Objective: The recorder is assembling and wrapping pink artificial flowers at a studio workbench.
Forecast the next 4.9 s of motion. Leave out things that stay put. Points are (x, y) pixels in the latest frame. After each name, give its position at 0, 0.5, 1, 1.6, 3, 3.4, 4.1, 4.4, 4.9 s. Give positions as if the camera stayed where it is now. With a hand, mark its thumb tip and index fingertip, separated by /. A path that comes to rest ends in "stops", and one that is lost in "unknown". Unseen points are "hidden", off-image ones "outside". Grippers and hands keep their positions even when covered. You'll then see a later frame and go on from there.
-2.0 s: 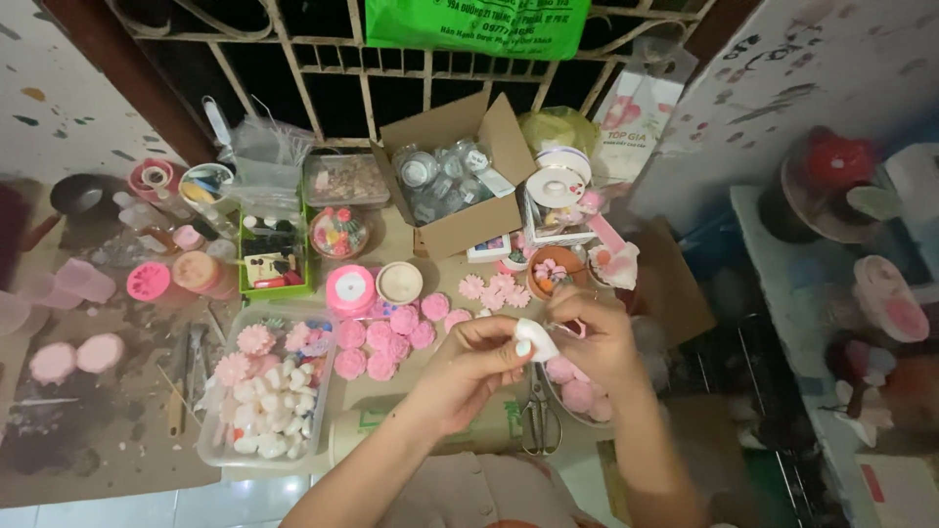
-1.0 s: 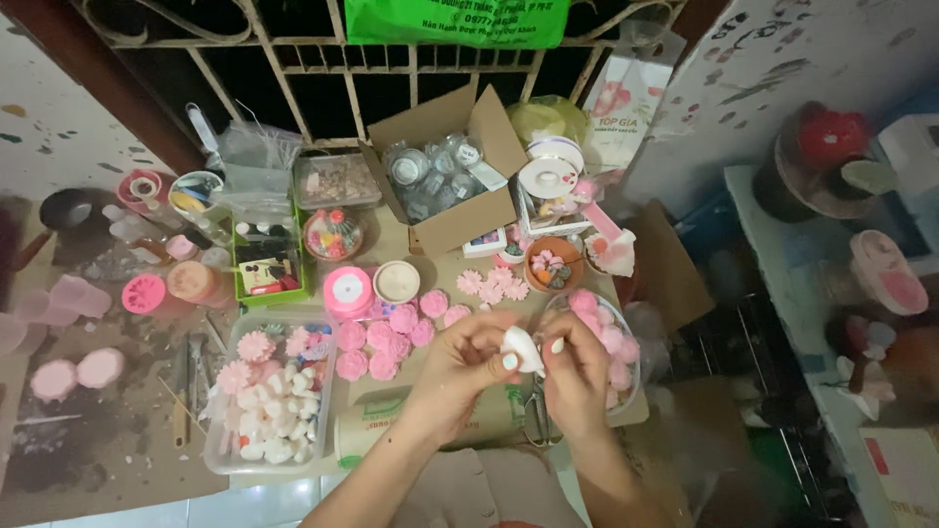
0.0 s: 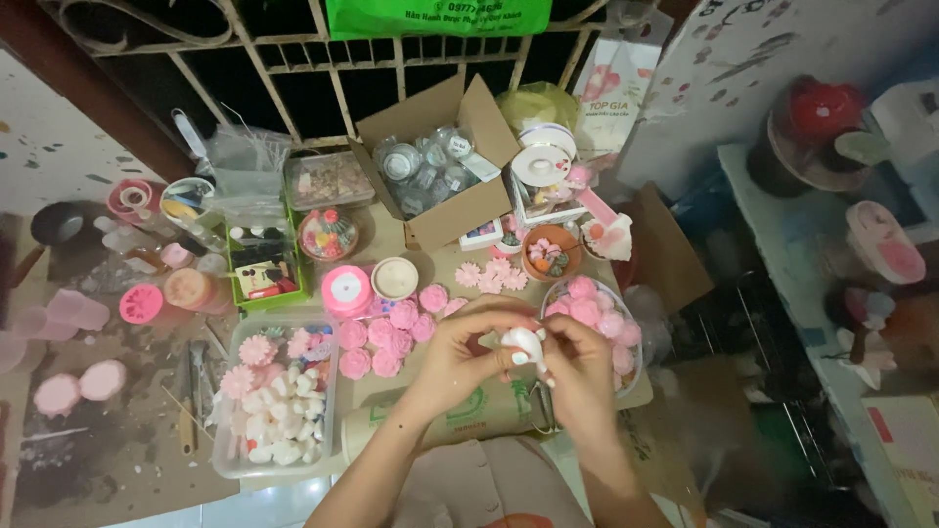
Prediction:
small white wax heart: (524, 346) (525, 340) (527, 318) (552, 342) (486, 329) (493, 348) (452, 347) (276, 407) hidden
roll of plastic wrap with green print: (445, 414) (445, 414) (445, 414) (445, 414) (445, 414) (445, 414) (445, 414) (445, 414) (427, 399)
left hand: (521, 352)/(531, 323) (533, 354)/(539, 324) (523, 327)/(524, 291) (553, 348)/(559, 331) (481, 342)/(491, 316) (478, 354)/(485, 331) (449, 360)/(440, 335) (285, 406)/(274, 400) (294, 410)/(290, 407)
right hand: (547, 335)/(541, 330) (558, 344)/(543, 341) (544, 355)/(550, 335) (559, 355)/(544, 347) (508, 338)/(512, 314) (516, 334)/(519, 328) (472, 331)/(464, 329) (555, 351)/(553, 356) (521, 362)/(518, 365)

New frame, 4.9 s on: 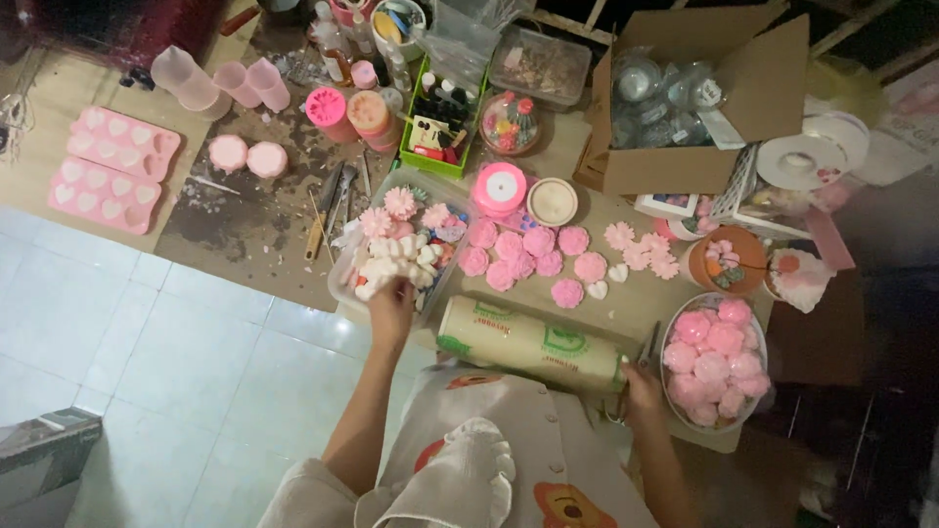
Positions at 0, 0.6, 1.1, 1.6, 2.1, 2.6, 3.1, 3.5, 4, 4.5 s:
roll of plastic wrap with green print: (533, 348) (532, 334) (533, 336) (534, 332) (534, 336) (533, 336) (535, 337) (536, 342) (531, 342) (513, 345)
left hand: (409, 283)/(406, 278) (453, 335)/(446, 309) (455, 334)/(448, 308) (454, 334)/(448, 309) (454, 336)/(451, 310) (470, 326)/(469, 290) (475, 321)/(476, 315) (460, 322)/(461, 318) (447, 351)/(448, 349) (442, 359)/(440, 356)
right hand: (626, 359)/(619, 357) (513, 330)/(516, 306) (516, 315)/(513, 312) (511, 321)/(511, 310) (512, 314)/(514, 308) (512, 316)/(512, 311) (501, 335)/(503, 312) (506, 335)/(502, 329) (503, 367)/(501, 360) (592, 325)/(618, 329)

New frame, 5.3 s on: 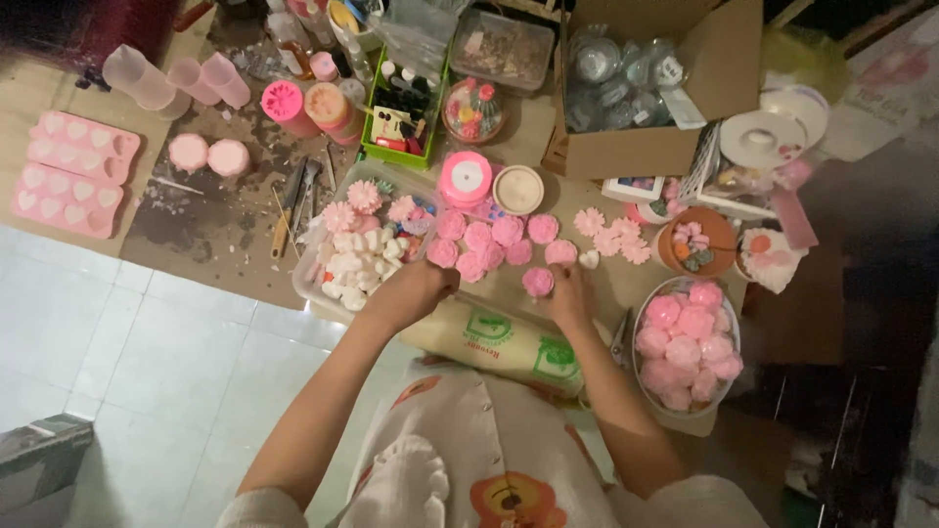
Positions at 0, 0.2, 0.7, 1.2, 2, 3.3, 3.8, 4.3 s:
pink wax flower: (538, 282) (533, 281) (536, 277) (479, 270) (449, 294) (467, 299) (465, 303) (474, 306)
metal scissors: (619, 340) (619, 340) (619, 340) (619, 340) (619, 340) (619, 340) (619, 340) (636, 372)
left hand: (447, 291)/(446, 291) (447, 291)/(445, 290) (445, 286)/(446, 285) (447, 284)/(452, 280) (445, 257)/(453, 257) (471, 319)/(475, 281) (466, 309)/(477, 284) (473, 301)/(483, 295)
right hand: (541, 290)/(552, 264) (530, 307)/(538, 266) (525, 288)/(543, 266) (492, 270)/(485, 252) (470, 269)/(447, 275) (476, 311)/(472, 307) (600, 346)/(600, 353) (605, 401)/(623, 404)

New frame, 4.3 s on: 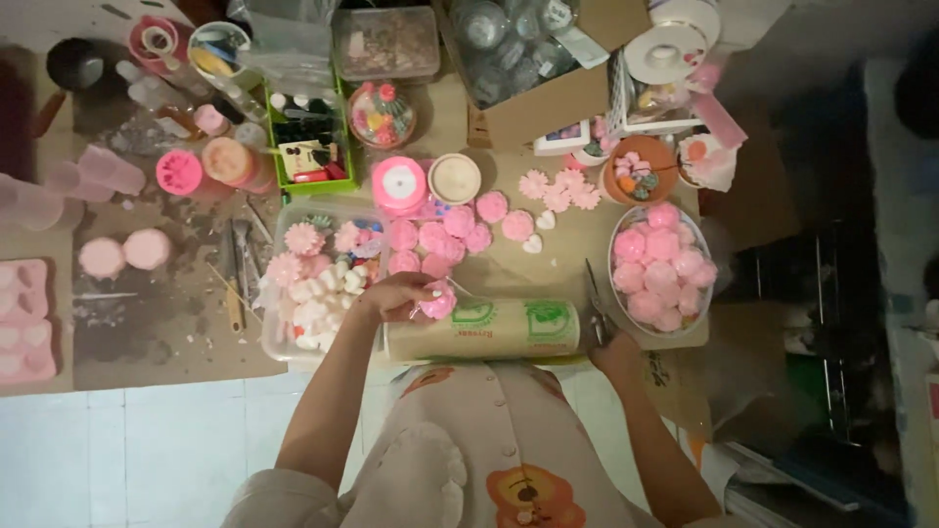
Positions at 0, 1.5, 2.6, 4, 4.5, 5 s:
pink wax flower: (437, 299) (446, 292) (445, 244) (559, 254) (573, 299) (565, 361)
metal scissors: (597, 312) (514, 314) (499, 316) (638, 410) stops
left hand: (436, 294)/(445, 284) (442, 292)/(454, 276) (438, 228)/(445, 225) (535, 224)/(562, 228) (563, 278)/(576, 278) (568, 324)/(575, 314)
right hand: (593, 339)/(610, 335) (541, 337)/(539, 291) (508, 323)/(526, 301) (585, 283)/(590, 279) (594, 267)/(601, 259) (593, 334)/(584, 315)

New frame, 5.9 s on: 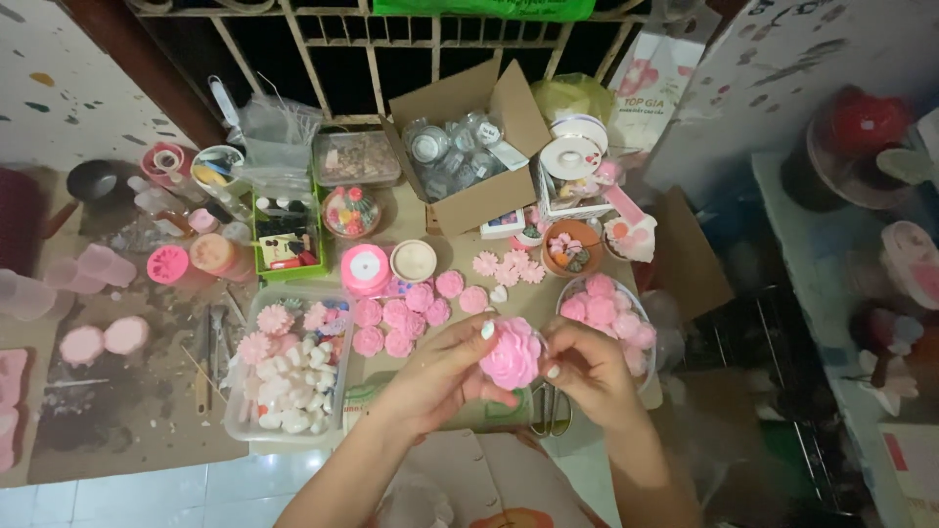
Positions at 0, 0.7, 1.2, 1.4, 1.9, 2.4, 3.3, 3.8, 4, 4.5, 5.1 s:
pink wax flower: (511, 352) (517, 383) (504, 389) (506, 393) (481, 440) (487, 436) (485, 431) (482, 418) (487, 414) (494, 373) (509, 343)
left hand: (486, 327)/(517, 327) (507, 376)/(528, 365) (500, 410)/(500, 365) (503, 421)/(502, 371) (463, 468)/(480, 421) (473, 472)/(482, 444) (461, 462)/(484, 432) (461, 442)/(483, 405) (466, 441)/(490, 404) (488, 405)/(506, 365) (515, 358)/(514, 325)
right hand: (543, 367)/(548, 364) (534, 357)/(552, 338) (550, 415)/(554, 381) (547, 426)/(549, 398) (585, 355)/(578, 346) (560, 451)/(555, 436) (544, 412)/(546, 402) (529, 457)/(530, 415) (527, 434)/(538, 420) (523, 347)/(522, 341) (545, 338)/(535, 314)

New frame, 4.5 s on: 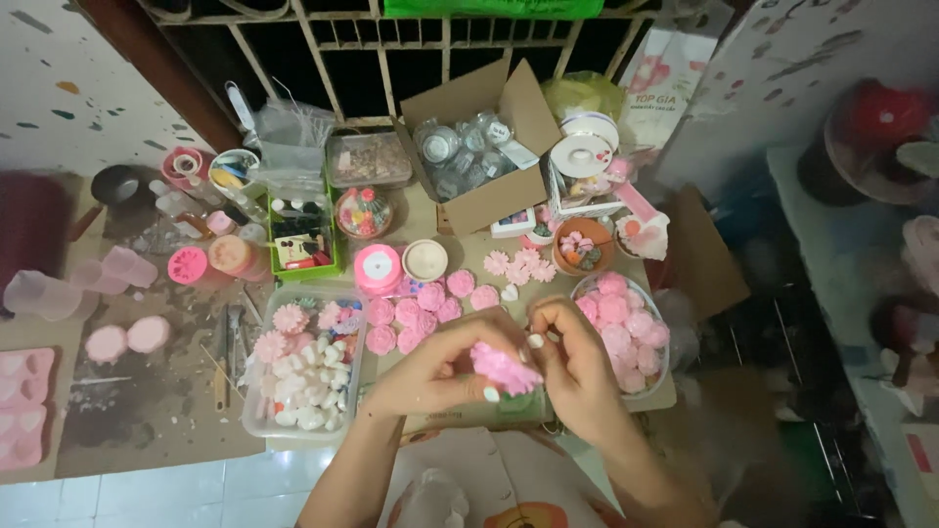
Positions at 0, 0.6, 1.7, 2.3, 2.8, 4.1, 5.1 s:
pink wax flower: (505, 368) (519, 339) (529, 328) (524, 326) (519, 325) (511, 325) (521, 358)
left hand: (499, 399)/(516, 360) (525, 354)/(524, 321) (529, 358)/(520, 311) (518, 352)/(516, 307) (514, 353)/(511, 305) (497, 347)/(521, 298) (516, 343)/(525, 336)
right hand: (533, 343)/(532, 337) (555, 334)/(544, 311) (537, 357)/(547, 331) (578, 291)/(575, 287) (557, 295)/(562, 289) (521, 304)/(501, 310) (518, 375)/(529, 326)

